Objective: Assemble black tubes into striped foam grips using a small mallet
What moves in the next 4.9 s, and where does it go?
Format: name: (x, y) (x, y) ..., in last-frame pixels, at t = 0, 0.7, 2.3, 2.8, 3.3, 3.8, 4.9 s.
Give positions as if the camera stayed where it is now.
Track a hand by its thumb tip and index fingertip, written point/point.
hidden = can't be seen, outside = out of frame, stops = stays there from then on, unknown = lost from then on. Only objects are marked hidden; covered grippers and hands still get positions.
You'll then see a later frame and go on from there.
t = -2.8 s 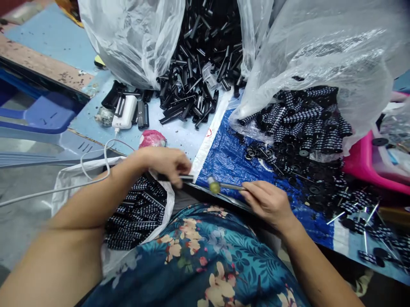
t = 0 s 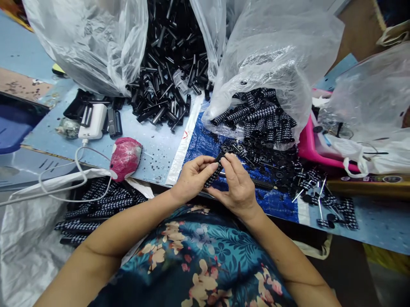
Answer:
small yellow-faced mallet: (258, 183) (225, 159) (227, 174) (227, 174) (227, 174) (227, 174) (224, 166)
black plastic tube: (208, 165) (190, 161) hidden hidden hidden hidden hidden
black plastic tube: hidden hidden (163, 128) (190, 151) (204, 161) (206, 164) (189, 158)
striped foam grip: hidden hidden hidden (237, 144) (234, 169) (220, 157) hidden
left hand: (222, 165)/(218, 163) (194, 168)/(189, 164) (171, 136)/(159, 139) (196, 148)/(191, 150) (212, 159)/(211, 165) (221, 170)/(212, 173) (192, 166)/(189, 161)
right hand: (208, 186)/(223, 160) (229, 170)/(224, 164) (264, 116)/(259, 116) (238, 146)/(242, 140) (243, 148)/(226, 153) (208, 186)/(229, 149) (229, 176)/(225, 171)

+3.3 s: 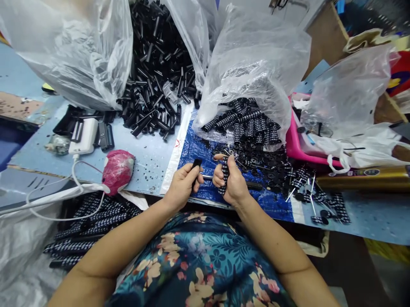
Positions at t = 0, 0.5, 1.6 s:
small yellow-faced mallet: (249, 184) (249, 184) (216, 172)
black plastic tube: (195, 169) (198, 172) (182, 166)
striped foam grip: (224, 175) (210, 164) hidden
left hand: (203, 167)/(203, 172) (212, 177)/(204, 180) (185, 174)/(182, 169)
right hand: (232, 154)/(217, 159) (201, 194)/(217, 156) (222, 181)/(218, 176)

